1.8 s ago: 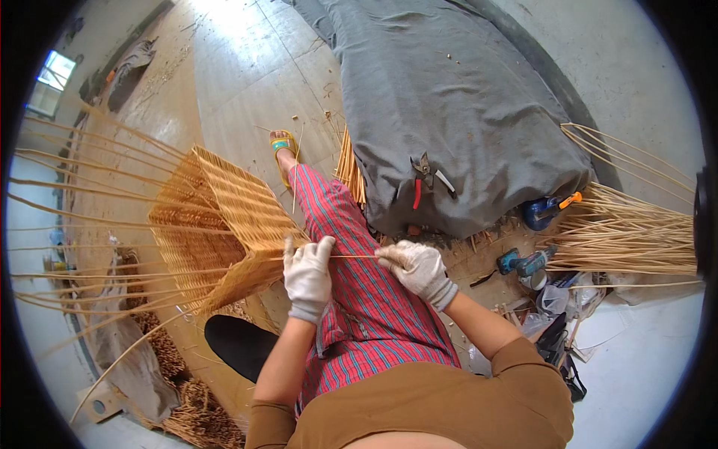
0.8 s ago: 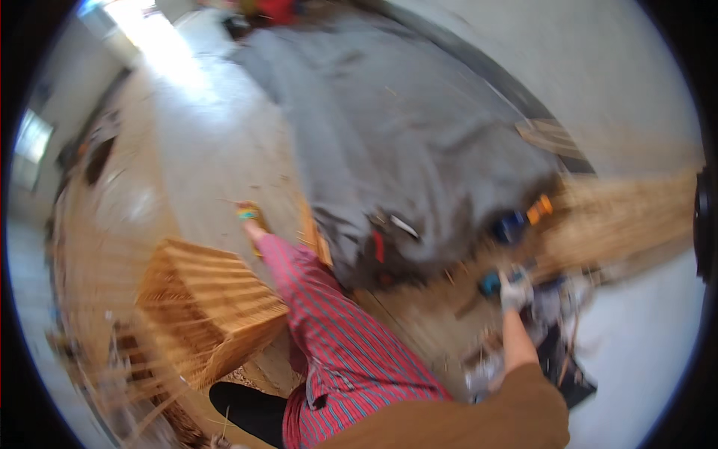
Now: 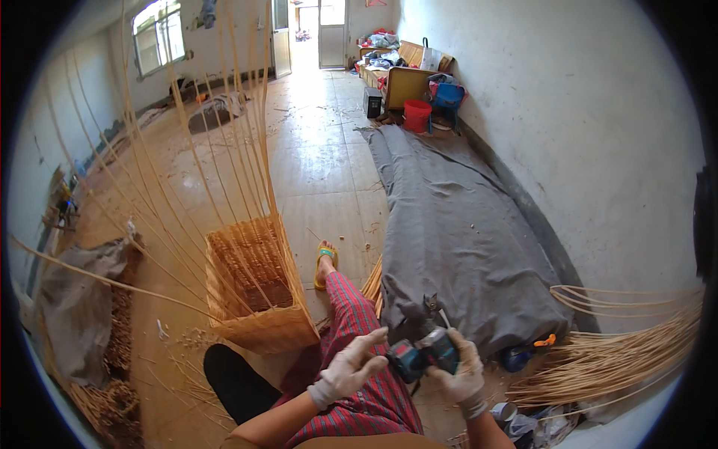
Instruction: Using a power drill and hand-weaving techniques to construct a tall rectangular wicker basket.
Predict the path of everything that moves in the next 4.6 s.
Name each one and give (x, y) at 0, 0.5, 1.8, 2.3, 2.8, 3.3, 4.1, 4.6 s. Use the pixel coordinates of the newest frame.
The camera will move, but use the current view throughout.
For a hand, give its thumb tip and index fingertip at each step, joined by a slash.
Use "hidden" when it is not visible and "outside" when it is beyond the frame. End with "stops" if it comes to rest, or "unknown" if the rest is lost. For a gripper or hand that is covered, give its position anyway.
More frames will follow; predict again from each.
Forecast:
rectangular wicker basket: (258, 285) (258, 285) (269, 286) stops
blue cordless drill: (426, 346) (378, 351) (349, 312) (347, 319) (329, 314) (320, 313) (328, 315) (300, 308)
left hand: (382, 359)/(384, 333) (346, 340)/(348, 329) (301, 336)/(312, 324) (302, 336)/(311, 322) (311, 333)/(314, 320) stops
right hand: (429, 370)/(451, 335) (402, 338)/(379, 340) (366, 316)/(354, 317) (376, 348)/(377, 329) (360, 341)/(359, 322) (352, 338)/(353, 319) (361, 342)/(355, 323) (336, 328)/(322, 314)

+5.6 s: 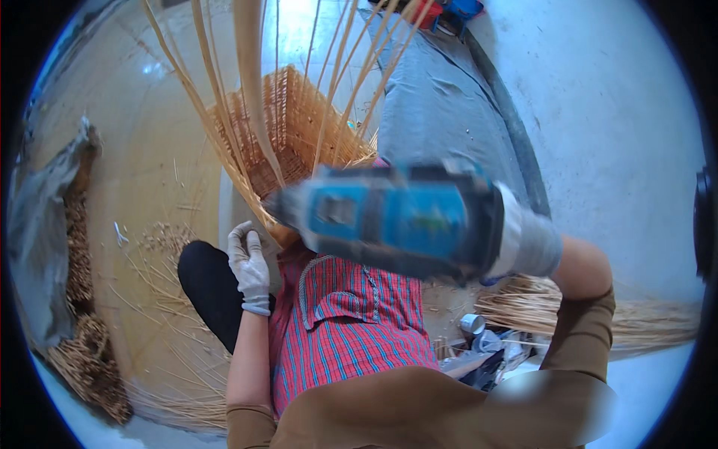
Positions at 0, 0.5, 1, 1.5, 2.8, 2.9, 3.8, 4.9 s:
rectangular wicker basket: (286, 152) (285, 151) (280, 158) (276, 162) (279, 162) (278, 161) (278, 165) (271, 139)
blue cordless drill: (393, 219) (389, 191) (365, 225) (366, 219) (363, 225) (371, 231) (355, 220) (431, 236)
left hand: (253, 231)/(249, 225) (293, 202)/(278, 208) (303, 213)/(288, 224) (307, 213)/(294, 222) (315, 224)/(301, 234) (314, 223)/(301, 234) (315, 219)/(301, 229) (231, 187)/(227, 183)
right hand: (401, 264)/(371, 192) (386, 234)/(366, 185) (372, 267)/(364, 232) (372, 257)/(366, 226) (371, 263)/(364, 231) (374, 265)/(370, 236) (366, 257)/(362, 230) (418, 270)/(410, 246)

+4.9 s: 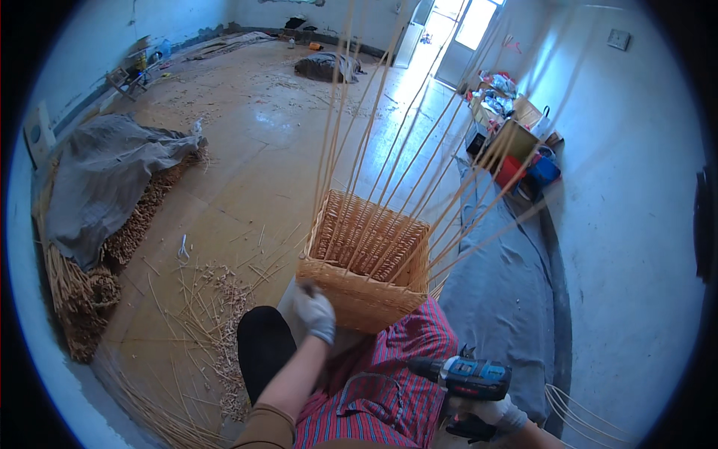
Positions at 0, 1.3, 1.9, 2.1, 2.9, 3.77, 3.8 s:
rectangular wicker basket: (365, 262) (361, 305) (354, 304) (352, 304) (344, 303) stops
blue cordless drill: (468, 379) (423, 391) (410, 386) (414, 387) (382, 384) (377, 376) (380, 375)
left hand: (315, 282)/(313, 278) (339, 345)/(311, 310) (342, 360)/(314, 317) stops
right hand: (449, 402)/(449, 383) (421, 420)/(421, 396) (418, 415)/(406, 389) (417, 416)/(407, 391) (386, 414)/(381, 378) (384, 405)/(377, 376) (384, 403)/(378, 375)

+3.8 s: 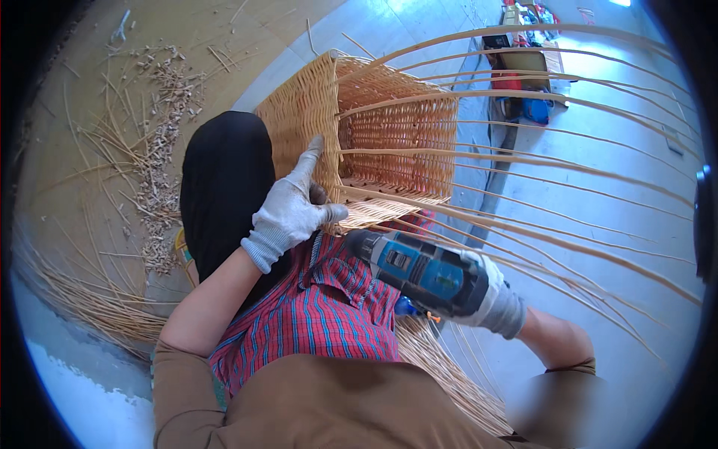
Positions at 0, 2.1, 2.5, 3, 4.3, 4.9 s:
rectangular wicker basket: (359, 139) (404, 120) (397, 118) (393, 115) (387, 109) (393, 119)
blue cordless drill: (424, 272) (452, 262) (453, 255) (452, 256) (458, 249) (457, 220)
left hand: (344, 215)/(314, 141) (371, 181)/(345, 180) (377, 186)/(351, 186) (379, 190)/(351, 187) (383, 198)/(355, 197) (373, 186)/(346, 183)
right hand: (424, 308)/(421, 271) (440, 288)/(446, 263) (441, 286)/(443, 258) (441, 286)/(443, 258) (457, 280)/(440, 240) (461, 262)/(451, 245)

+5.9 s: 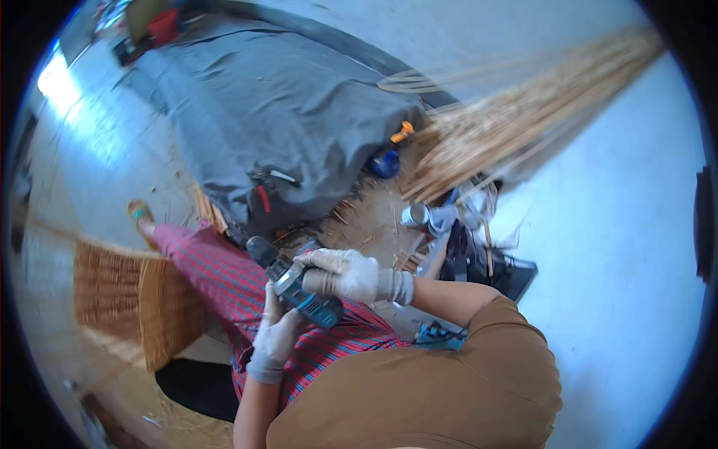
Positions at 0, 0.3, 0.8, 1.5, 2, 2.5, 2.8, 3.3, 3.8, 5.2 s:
blue cordless drill: (298, 285) (354, 252) (397, 208) (375, 212) hidden hidden hidden hidden hidden hidden
left hand: (308, 303)/(289, 268) (325, 305)/(320, 273) (238, 322)/(235, 310) (244, 321)/(243, 312) (225, 403)/(218, 396) (330, 430)/(327, 427) (364, 413)/(364, 410) (351, 402)/(347, 403) (331, 424)/(332, 433) (353, 404)/(354, 404)
right hand: (310, 301)/(300, 254) (352, 254)/(365, 244) (391, 193)/(409, 199) (367, 205)/(380, 191) outside outside outside (256, 415)/(260, 411) (244, 410)/(255, 405) (240, 412)/(254, 407)

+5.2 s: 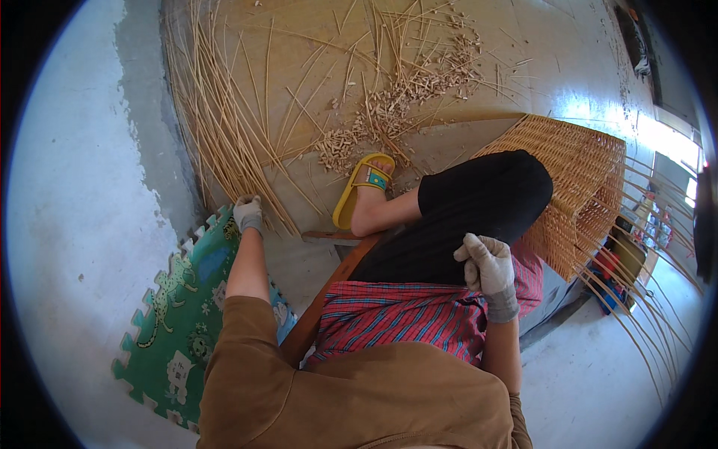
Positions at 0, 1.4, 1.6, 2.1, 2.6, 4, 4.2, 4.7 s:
small bunch of wicker rods: hidden (242, 174) (249, 170) (270, 172) (259, 173) hidden hidden hidden
long single wicker rod: hidden hidden hidden (282, 164) (285, 175) (368, 133) stops
left hand: (257, 198)/(255, 198) (263, 207)/(260, 194) (268, 202)/(265, 188) (292, 202)/(290, 186) (279, 200)/(279, 184) (250, 189)/(242, 192) (246, 196)/(241, 196) (234, 179)/(223, 169)
right hand: (471, 234)/(461, 258) (470, 232)/(459, 255) (445, 237)/(437, 254) (311, 223)/(316, 217) (329, 248)/(329, 237) (461, 271)/(452, 264) (464, 262)/(452, 257) (464, 259)/(452, 256)

